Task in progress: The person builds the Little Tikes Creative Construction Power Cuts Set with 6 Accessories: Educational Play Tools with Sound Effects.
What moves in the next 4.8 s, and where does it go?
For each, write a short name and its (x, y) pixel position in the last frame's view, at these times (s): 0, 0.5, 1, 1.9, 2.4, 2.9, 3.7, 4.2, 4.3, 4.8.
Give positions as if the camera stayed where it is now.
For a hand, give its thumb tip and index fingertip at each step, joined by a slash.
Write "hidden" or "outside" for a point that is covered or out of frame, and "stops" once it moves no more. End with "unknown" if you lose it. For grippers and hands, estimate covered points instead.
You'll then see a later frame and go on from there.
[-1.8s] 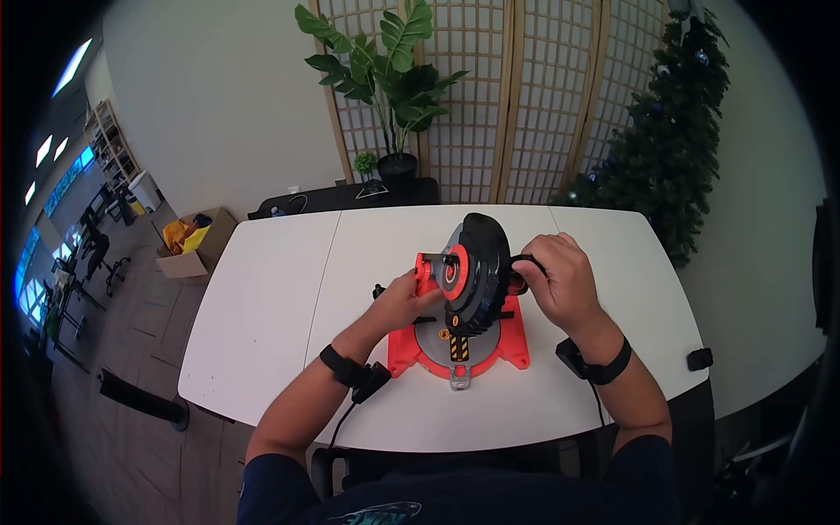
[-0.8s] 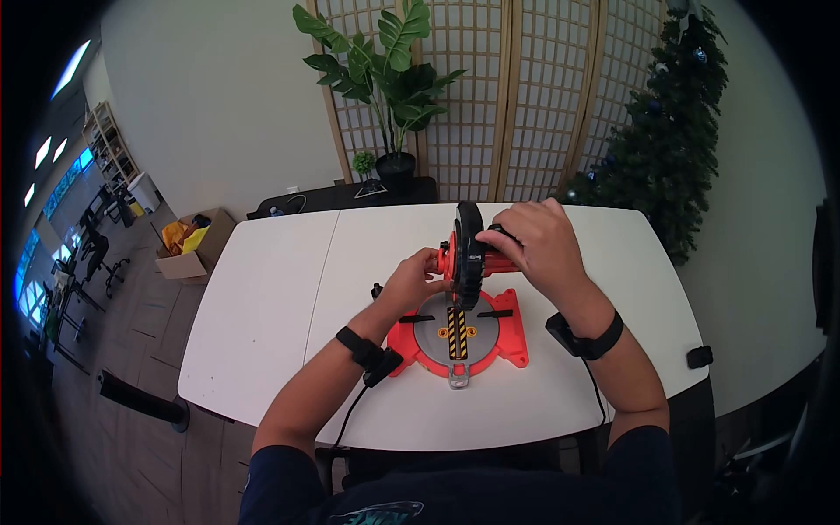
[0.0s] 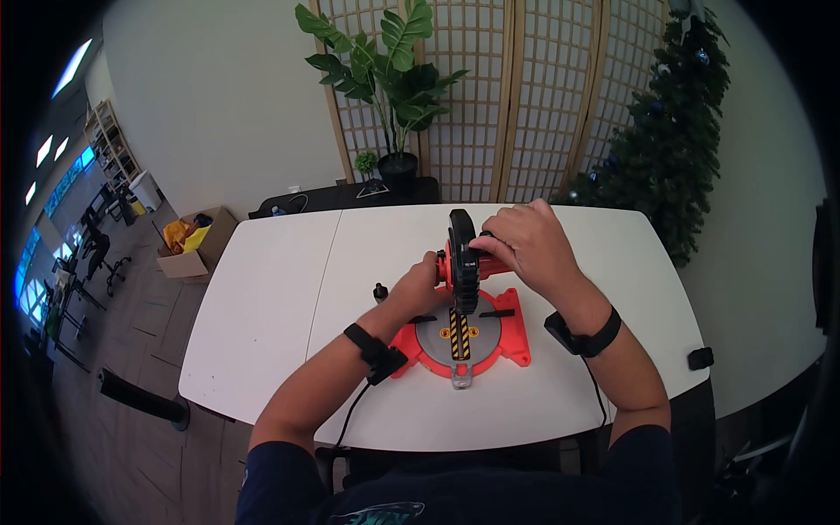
black and orange toy saw head: (463, 260) (463, 257) (465, 258) (466, 270) (467, 280) (468, 285) (468, 291) (468, 300) (467, 304) (470, 314)
right hand: (472, 240)/(499, 238) (481, 240)/(495, 233) (477, 238)/(499, 235) (483, 255)/(505, 249) (487, 277)/(508, 266) (487, 287)/(508, 273) (489, 305)/(509, 287) (488, 324)/(512, 308) (490, 331)/(514, 314) (492, 362)/(508, 337)

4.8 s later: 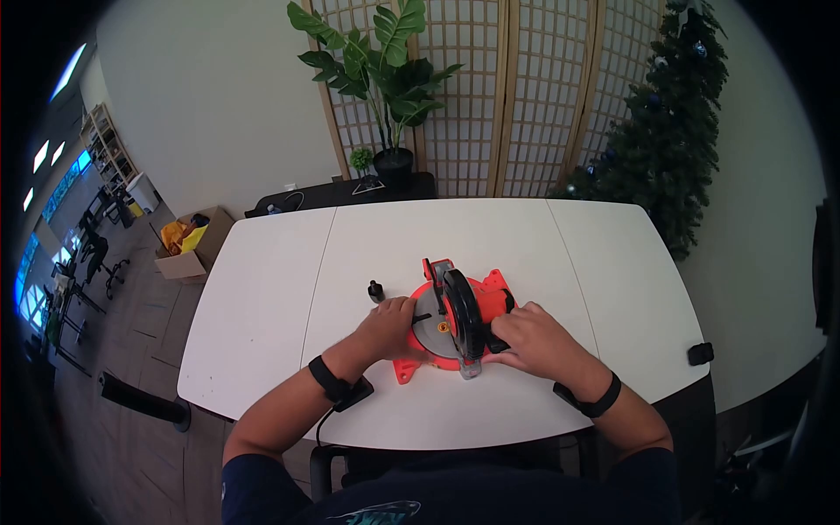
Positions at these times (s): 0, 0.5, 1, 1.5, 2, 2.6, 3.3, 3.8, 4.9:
black and orange toy saw head: (463, 312) (461, 303) (460, 272) (458, 275) (459, 273) (457, 268) stops
orange and gray toy saw base: (454, 325) (452, 324) (453, 319) (453, 316) (453, 314) (453, 310) stops
small black screw knob: (375, 291) (375, 291) (375, 291) (375, 291) (375, 291) (375, 291) (374, 291) (423, 324) (495, 316)
left hand: (427, 362)/(413, 299) (417, 358)/(416, 293) (415, 352)/(419, 288) (409, 345)/(419, 286) (410, 342)/(417, 286) (411, 313)/(402, 271) (369, 287)/(370, 280) (411, 318)/(414, 309) (404, 337)/(402, 272)
right hand: (487, 361)/(503, 335) (496, 339)/(501, 319) (497, 272)/(499, 253) (501, 308)/(503, 245) (512, 343)/(505, 289) (507, 333)/(501, 280) (500, 330)/(504, 279) (478, 345)/(477, 321) (488, 327)/(493, 305)

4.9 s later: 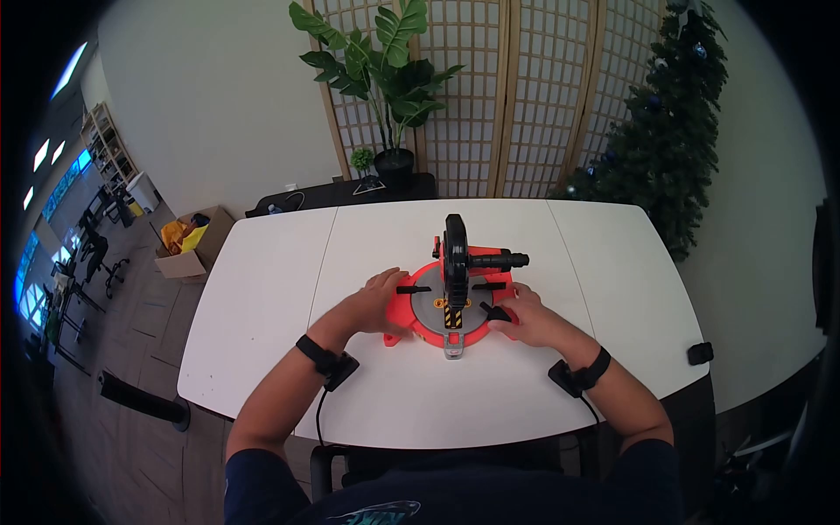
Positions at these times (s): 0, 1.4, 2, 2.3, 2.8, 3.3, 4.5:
black and orange toy saw head: (455, 261) (457, 258) (460, 256) (458, 257) (455, 250) (450, 242) (450, 238)
small black screw knob: (497, 314) (480, 371) (473, 368) (480, 362) (472, 363) (470, 360) (472, 355)
right hand: (490, 325)/(495, 303) (474, 360)/(476, 369) (462, 366)/(468, 369) (468, 351)/(468, 356) (468, 360)/(468, 342) (467, 358)/(463, 338) (468, 349)/(462, 340)

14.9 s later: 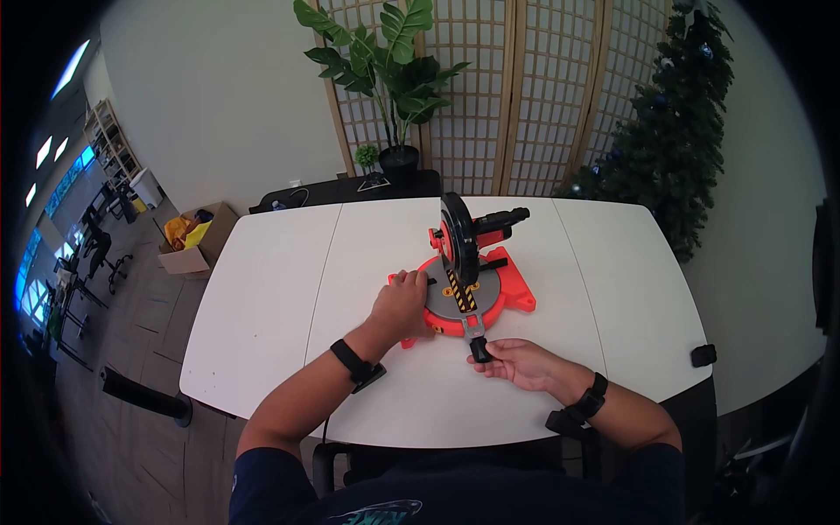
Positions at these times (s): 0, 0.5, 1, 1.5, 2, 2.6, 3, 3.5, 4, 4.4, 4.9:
black and orange toy saw head: (459, 239) (458, 235) (459, 236) (457, 235) (456, 233) (457, 234) (456, 233) (455, 233) (458, 240) (462, 258) (465, 268)
orange and gray toy saw base: (462, 290) (461, 288) (461, 289) (461, 288) (461, 287) (461, 286) (461, 287) (461, 287) (460, 293) (461, 306) (462, 312)
small black screw knob: (480, 350) (482, 348) (481, 349) (483, 347) (484, 346) (483, 347) (482, 346) (479, 347) (473, 355) (468, 373) (469, 380)
right hand: (487, 339)/(476, 349) (487, 341)/(475, 349) (483, 341)/(475, 348) (482, 340)/(475, 348) (491, 333)/(477, 343) (492, 326)/(480, 347) (522, 280)/(532, 271) (514, 293)/(516, 275) (516, 301)/(520, 284) (518, 318)/(525, 302) (519, 329)/(528, 312)

